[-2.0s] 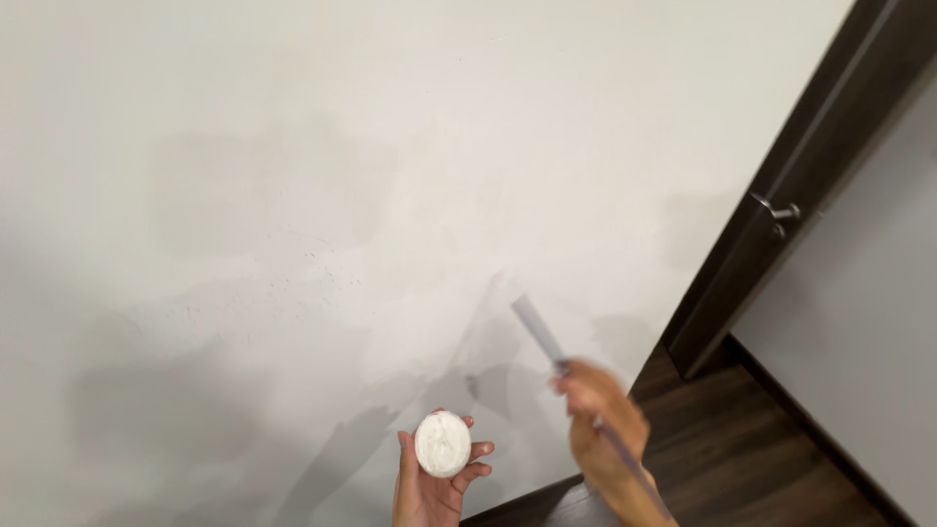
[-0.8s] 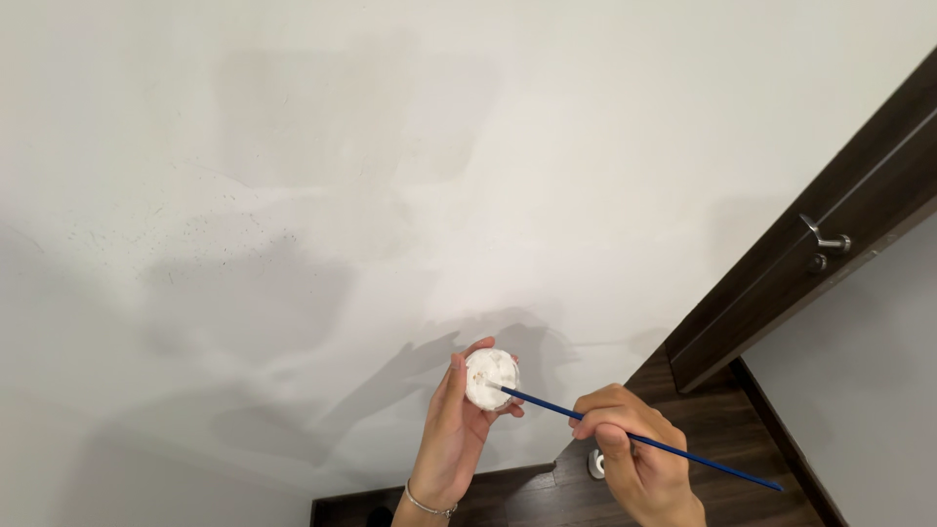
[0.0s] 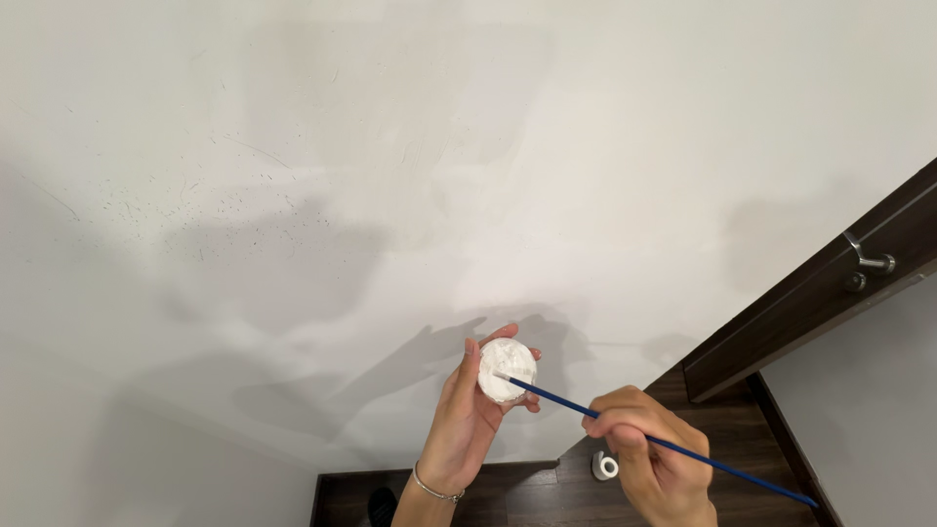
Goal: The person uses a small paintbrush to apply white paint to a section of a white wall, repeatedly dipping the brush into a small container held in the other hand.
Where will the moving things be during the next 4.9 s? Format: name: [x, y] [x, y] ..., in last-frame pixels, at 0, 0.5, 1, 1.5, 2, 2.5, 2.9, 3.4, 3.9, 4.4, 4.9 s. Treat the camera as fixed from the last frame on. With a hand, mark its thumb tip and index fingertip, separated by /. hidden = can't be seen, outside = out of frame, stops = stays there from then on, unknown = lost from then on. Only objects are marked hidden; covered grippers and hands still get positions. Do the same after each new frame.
small round jar of white paint: [507, 370] [503, 380] [501, 380] [490, 361] [495, 352] [499, 357] [502, 363] [499, 364] [499, 366] [494, 365] [486, 370]
thin blue-handled paintbrush: [644, 435] [637, 446] [642, 451] [668, 429] [637, 380] [637, 374] [624, 379] [625, 376] [624, 364] [627, 367] [622, 381]
left hand: [467, 339]/[520, 330] [463, 338]/[526, 343] [463, 343]/[520, 342] [456, 346]/[500, 327] [460, 340]/[508, 333] [465, 346]/[511, 334] [466, 348]/[514, 338] [463, 352]/[511, 340] [464, 355]/[510, 342] [459, 356]/[506, 344] [451, 362]/[496, 344]
right hand: [613, 419]/[593, 420] [615, 437]/[597, 431] [602, 440]/[587, 437] [658, 425]/[621, 408] [620, 389]/[623, 367] [625, 371]/[622, 361] [608, 369]/[605, 354] [612, 364]/[610, 351] [608, 361]/[611, 350] [611, 364]/[613, 351] [607, 367]/[611, 361]

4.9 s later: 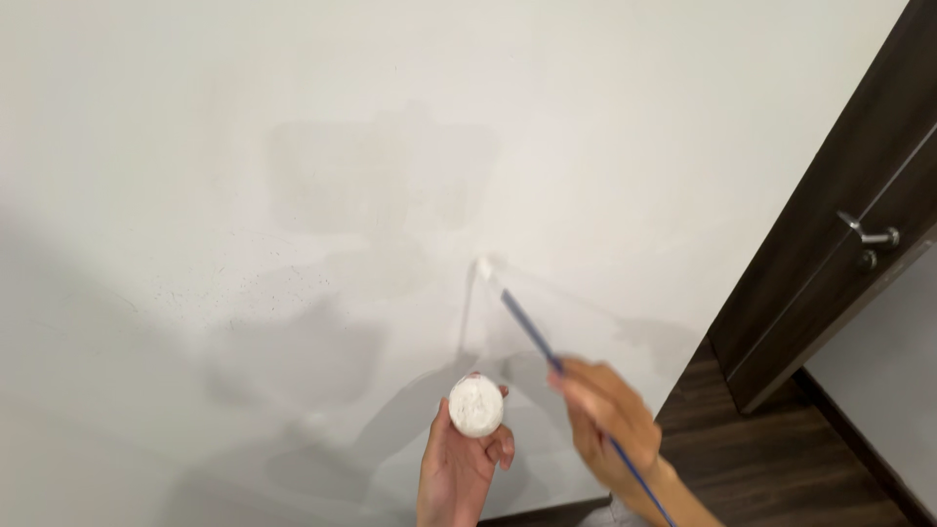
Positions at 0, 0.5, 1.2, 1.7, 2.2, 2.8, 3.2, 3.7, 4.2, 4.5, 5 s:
thin blue-handled paintbrush: [580, 395] [571, 394] [566, 370] [557, 358] [561, 363] [562, 346] [549, 346] [541, 370] [527, 388] [536, 391] [546, 384]
left hand: [440, 402]/[482, 379] [435, 407]/[475, 381] [433, 407]/[473, 379] [436, 408]/[474, 377] [436, 402]/[476, 377] [441, 410]/[478, 388] [446, 407]/[481, 386] [432, 394]/[470, 372] stops
right hand: [568, 385]/[563, 378] [557, 387]/[555, 375] [548, 362]/[545, 349] [555, 372]/[532, 346] [562, 391]/[533, 348] [558, 353]/[555, 323] [541, 350]/[534, 321] [537, 360]/[535, 344] [523, 373]/[516, 357] [533, 371]/[521, 354] [539, 373]/[533, 356]

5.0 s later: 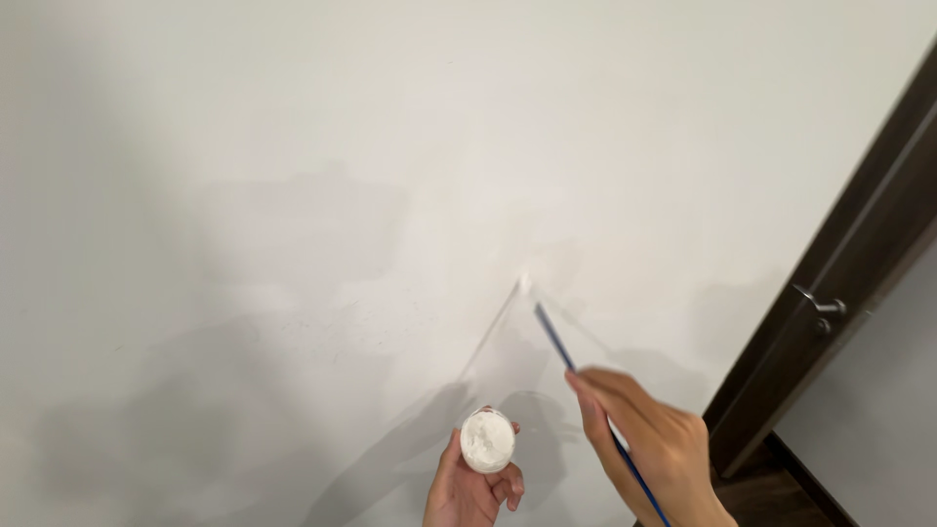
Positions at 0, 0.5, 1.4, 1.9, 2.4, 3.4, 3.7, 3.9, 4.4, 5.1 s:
thin blue-handled paintbrush: [593, 403] [601, 388] [607, 407] [599, 411] [596, 423] [613, 489] [613, 486] [622, 485] stops
right hand: [585, 393]/[579, 377] [592, 386]/[583, 368] [592, 380]/[584, 371] [586, 389]/[578, 382] [584, 414]/[574, 399] [597, 466]/[588, 487] [587, 456]/[582, 484] [587, 454]/[581, 481] [595, 446]/[583, 471] [587, 477]/[585, 473]

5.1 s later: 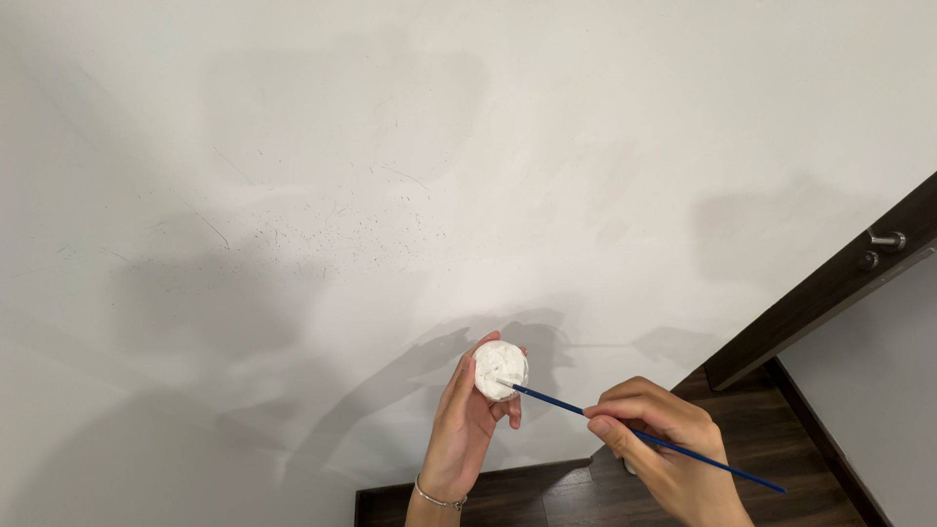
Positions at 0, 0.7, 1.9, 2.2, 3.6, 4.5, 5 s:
small round jar of white paint: [501, 370] [500, 371] [509, 349] [511, 315] [481, 355] [486, 365] [489, 369]
thin blue-handled paintbrush: [632, 430] [636, 426] [665, 407] [679, 382] [598, 326] [618, 310] [662, 274]
left hand: [466, 357]/[499, 335] [465, 357]/[497, 335] [471, 336]/[517, 332] [468, 302]/[532, 305] [441, 351]/[495, 337] [446, 358]/[496, 342] [451, 359]/[502, 346]
right hand: [596, 422]/[593, 417] [607, 423]/[589, 403] [634, 401]/[617, 384] [658, 372]/[634, 358] [576, 323]/[571, 308] [611, 307]/[606, 291] [688, 277]/[659, 264]

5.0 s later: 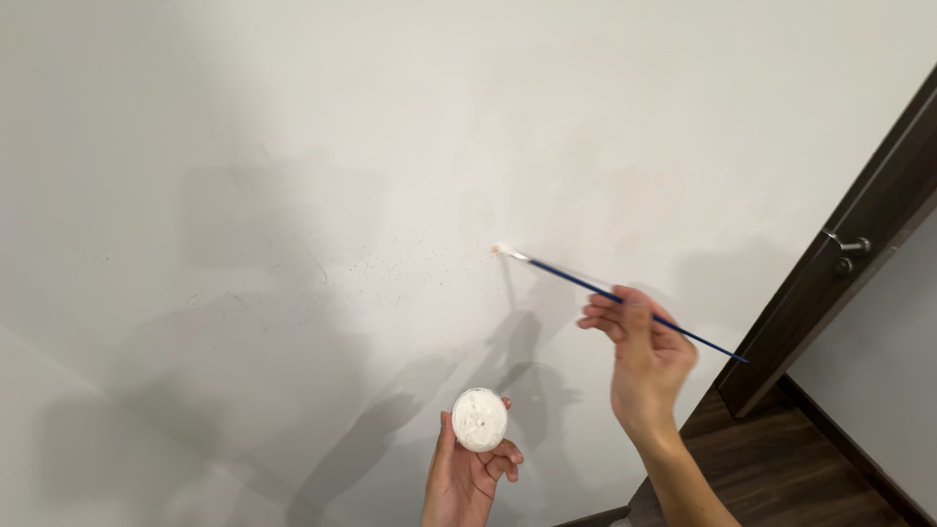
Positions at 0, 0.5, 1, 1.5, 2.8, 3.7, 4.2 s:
thin blue-handled paintbrush: [615, 299] [589, 333] [577, 369] [568, 379] [584, 368] [586, 390] [571, 396]
right hand: [637, 298]/[612, 290] [589, 339]/[583, 326] [560, 365]/[556, 352] [557, 371]/[553, 355] [563, 365]/[549, 353] [559, 373]/[547, 365] [563, 397]/[561, 378]

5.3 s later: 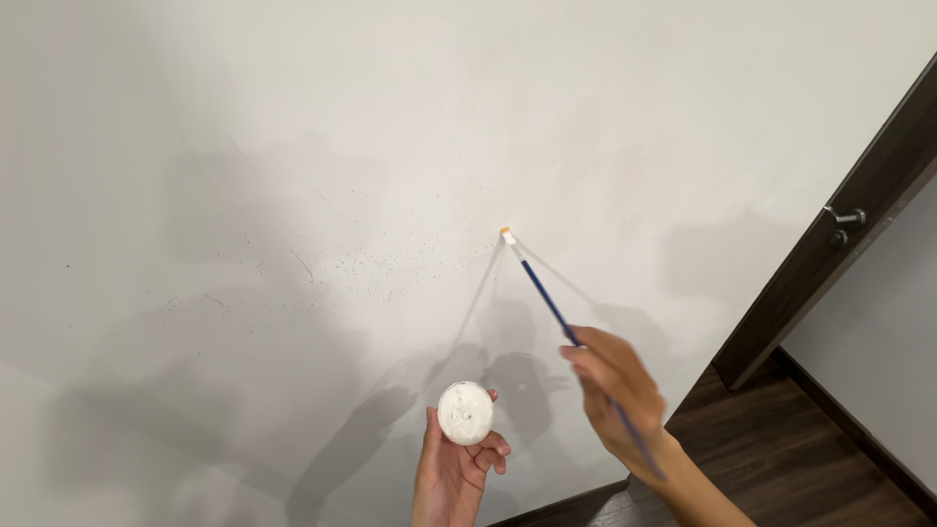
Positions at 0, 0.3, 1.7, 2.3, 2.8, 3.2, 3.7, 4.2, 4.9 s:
small round jar of white paint: [466, 413] [465, 413] [469, 403] [484, 398] [462, 374] [447, 360] [447, 385] [441, 389] [447, 399]
thin blue-handled paintbrush: [580, 351] [569, 357] [636, 424] [607, 416] [613, 382] [593, 366] [539, 371] [553, 365] [543, 384]
left hand: [425, 410]/[475, 390] [425, 411]/[475, 390] [432, 402]/[464, 378] [447, 396]/[474, 366] [422, 378]/[476, 360] [403, 364]/[462, 347] [404, 387]/[459, 373] [400, 390]/[461, 377] [404, 399]/[462, 382]
right hand: [574, 367]/[574, 355] [562, 374]/[558, 362] [627, 427]/[601, 421] [585, 406]/[573, 413] [603, 389]/[581, 374] [601, 377]/[578, 356] [544, 411]/[537, 386] [556, 398]/[554, 379] [539, 399]/[531, 386]

